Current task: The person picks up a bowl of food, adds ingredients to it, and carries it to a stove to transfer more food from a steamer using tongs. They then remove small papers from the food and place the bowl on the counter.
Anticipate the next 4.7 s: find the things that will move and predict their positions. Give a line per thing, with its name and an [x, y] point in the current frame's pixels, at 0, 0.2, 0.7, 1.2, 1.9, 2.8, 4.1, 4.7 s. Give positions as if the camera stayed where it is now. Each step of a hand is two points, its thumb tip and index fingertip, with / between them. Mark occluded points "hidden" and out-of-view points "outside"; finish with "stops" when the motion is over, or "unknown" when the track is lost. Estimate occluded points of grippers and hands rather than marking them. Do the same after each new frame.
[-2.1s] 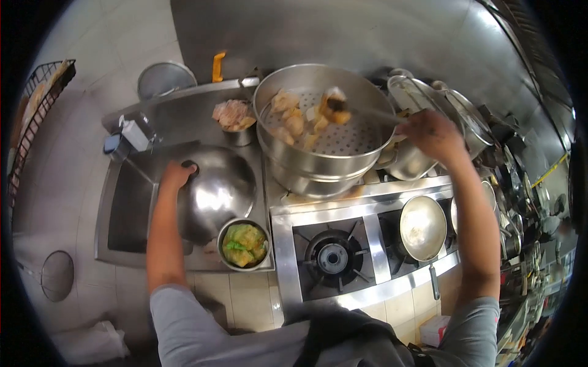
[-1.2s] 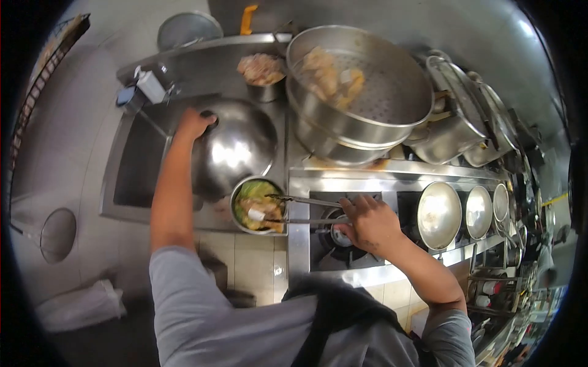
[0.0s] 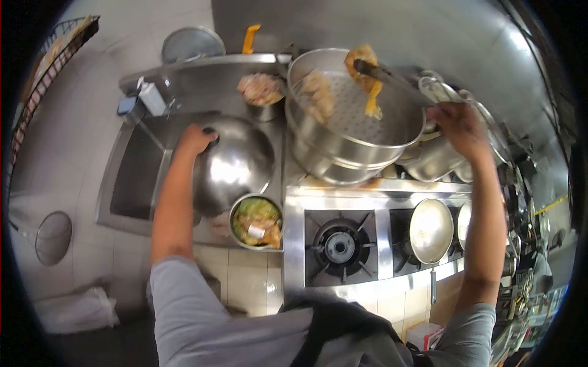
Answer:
long metal tongs: [400, 86] [364, 129] [294, 216] [298, 204] [339, 212] [343, 107] [271, 227] [276, 247]
plastic bag of yellow food with long orange tail: [365, 73] [308, 107] [259, 214] [265, 213] stops
small plastic bag of orange-yellow food: [321, 104] [321, 104] [321, 104] [321, 104] [321, 104] [320, 102] [227, 206] [234, 229]
left hand: [215, 134]/[199, 132] [214, 133]/[200, 133] [215, 135]/[200, 133] [215, 134]/[202, 133] [218, 135]/[201, 131] [214, 133]/[201, 129] [211, 241]/[208, 237] [219, 238]/[215, 231]
right hand: [428, 113]/[434, 114] [407, 157]/[417, 148] [317, 226]/[327, 222] [326, 219]/[337, 215] [361, 235]/[365, 232] [357, 113]/[370, 110] [304, 241]/[319, 225] [292, 266]/[304, 250]

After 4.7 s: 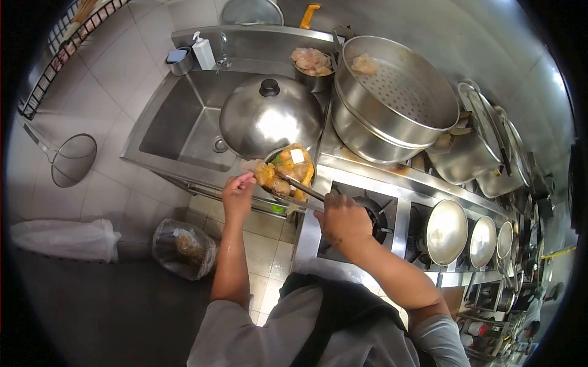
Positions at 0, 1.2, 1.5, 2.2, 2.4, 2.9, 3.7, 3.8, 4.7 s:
long metal tongs: [308, 191] [393, 69] [379, 61] [375, 116] [334, 163] [349, 146] [386, 80] [398, 76] [319, 153]
plastic bag of pale brown food: [365, 65] [365, 65] [361, 61] [317, 98] [289, 154] [289, 171] stops
plastic bag of food in orange sauce: hidden [362, 87] [362, 87] hidden hidden hidden [366, 89] [370, 84] [280, 168]
left hand: [250, 178]/[248, 172] [233, 185]/[232, 183] [225, 188]/[224, 187] [243, 178]/[242, 176] [252, 181]/[251, 180] [249, 183]/[249, 180] [214, 177]/[215, 177] [214, 174]/[214, 175] [240, 182]/[239, 181]
right hand: [319, 213]/[333, 200] [404, 77]/[414, 80] [388, 69]/[398, 69] [409, 135]/[419, 130] [361, 177]/[374, 172] [380, 165]/[399, 157] [403, 87]/[412, 87] [415, 86]/[423, 87] [355, 170]/[361, 158]

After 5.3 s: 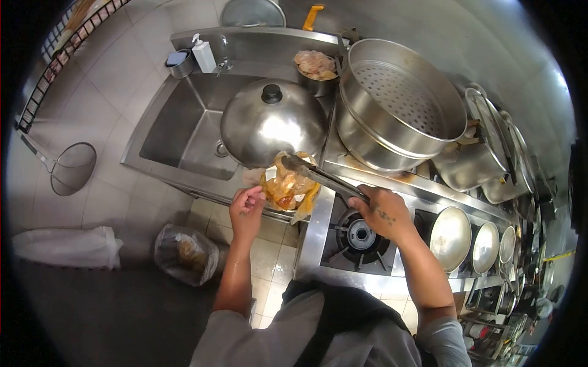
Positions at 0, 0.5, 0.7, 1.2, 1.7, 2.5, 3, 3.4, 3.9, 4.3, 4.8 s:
long metal tongs: [329, 181] [318, 190] [319, 190] [341, 185] [336, 188] [378, 193] [460, 238] [478, 261] [488, 283] [476, 320] [461, 344]
domed steel lid with black knob: [274, 122] [274, 122] [274, 122] [274, 122] [274, 122] [274, 122] [283, 125] [259, 108] [281, 33] [408, 48] [418, 87]
plastic bag of food in orange sauce: [286, 182] [283, 176] [282, 177] [277, 179] [266, 173] [243, 187] stops
left hand: [263, 194]/[261, 187] [255, 193]/[253, 186] [246, 192]/[243, 186] [253, 178]/[251, 177] [251, 180]/[247, 177] [234, 155]/[233, 152] [282, 91]/[267, 87] [251, 69]/[233, 69] outside outside [450, 44]/[434, 32]
right hand: [353, 198]/[364, 196] [346, 213]/[360, 194] [347, 215]/[360, 195] [365, 213]/[380, 196] [361, 217]/[376, 202] [397, 227]/[408, 212] [459, 269]/[463, 265] [471, 292]/[474, 288] [474, 313]/[477, 310] [462, 341]/[464, 340] [446, 361]/[447, 363]

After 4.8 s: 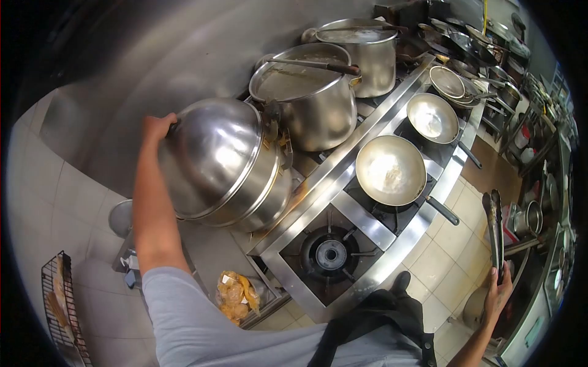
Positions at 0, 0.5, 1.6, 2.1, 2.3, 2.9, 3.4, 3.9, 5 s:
long metal tongs: [496, 233] [523, 244] [535, 239] hidden hidden hidden hidden hidden hidden
domed steel lid with black knob: [210, 158] [199, 145] stops
black gas valve lever: hidden hidden [409, 254] [409, 253] [405, 255] [401, 257] [400, 258] [397, 259] [391, 261]
left hand: [174, 115]/[165, 123] [171, 130]/[184, 122] [399, 263]/[397, 266] [394, 254]/[399, 249] [391, 254]/[395, 250] [394, 250]/[392, 251] stops
right hand: [496, 266]/[504, 259] [509, 262]/[500, 266] [536, 253]/[536, 254] [472, 331]/[471, 332] [474, 332]/[474, 334] [472, 330]/[473, 332] stops

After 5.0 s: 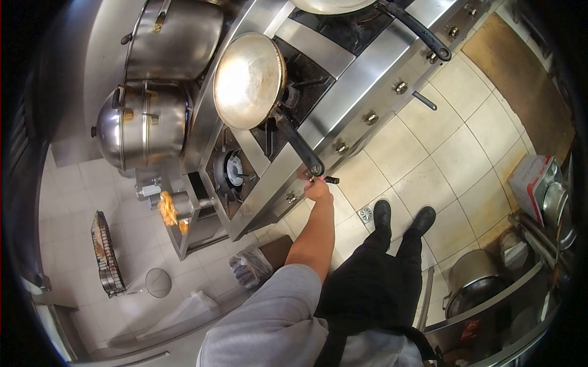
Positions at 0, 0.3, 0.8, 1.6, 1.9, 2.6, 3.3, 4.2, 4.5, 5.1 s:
left hand: [315, 172]/[313, 175] [315, 172]/[311, 178] [318, 175]/[315, 180] [264, 263]/[261, 263] [285, 272]/[289, 274] [289, 309]/[291, 311] outside outside outside outside
right hand: [411, 310]/[415, 314] [411, 309]/[416, 313] [414, 307]/[419, 312] [414, 267]/[429, 266] [363, 253]/[375, 247] [222, 253]/[227, 248] [261, 319]/[264, 314] outside outside outside

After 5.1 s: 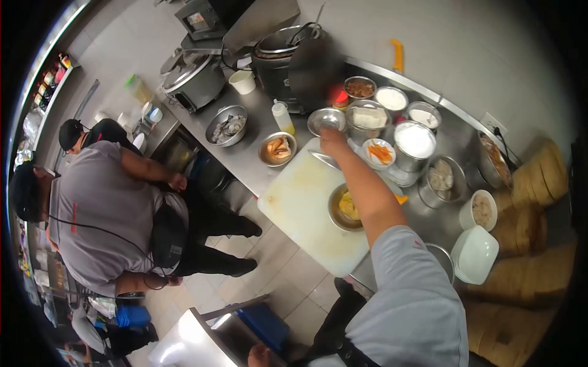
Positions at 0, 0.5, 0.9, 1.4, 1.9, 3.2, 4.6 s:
small shallow steel bowl: [326, 121] [322, 124] [320, 114] [287, 92] outside outside outside
left hand: [266, 351]/[262, 347] [265, 348]/[262, 346] [264, 349]/[260, 347] outside outside unknown
right hand: [322, 133]/[322, 133] [319, 127]/[322, 130] [316, 108]/[317, 111] [294, 79]/[292, 84] outside unknown

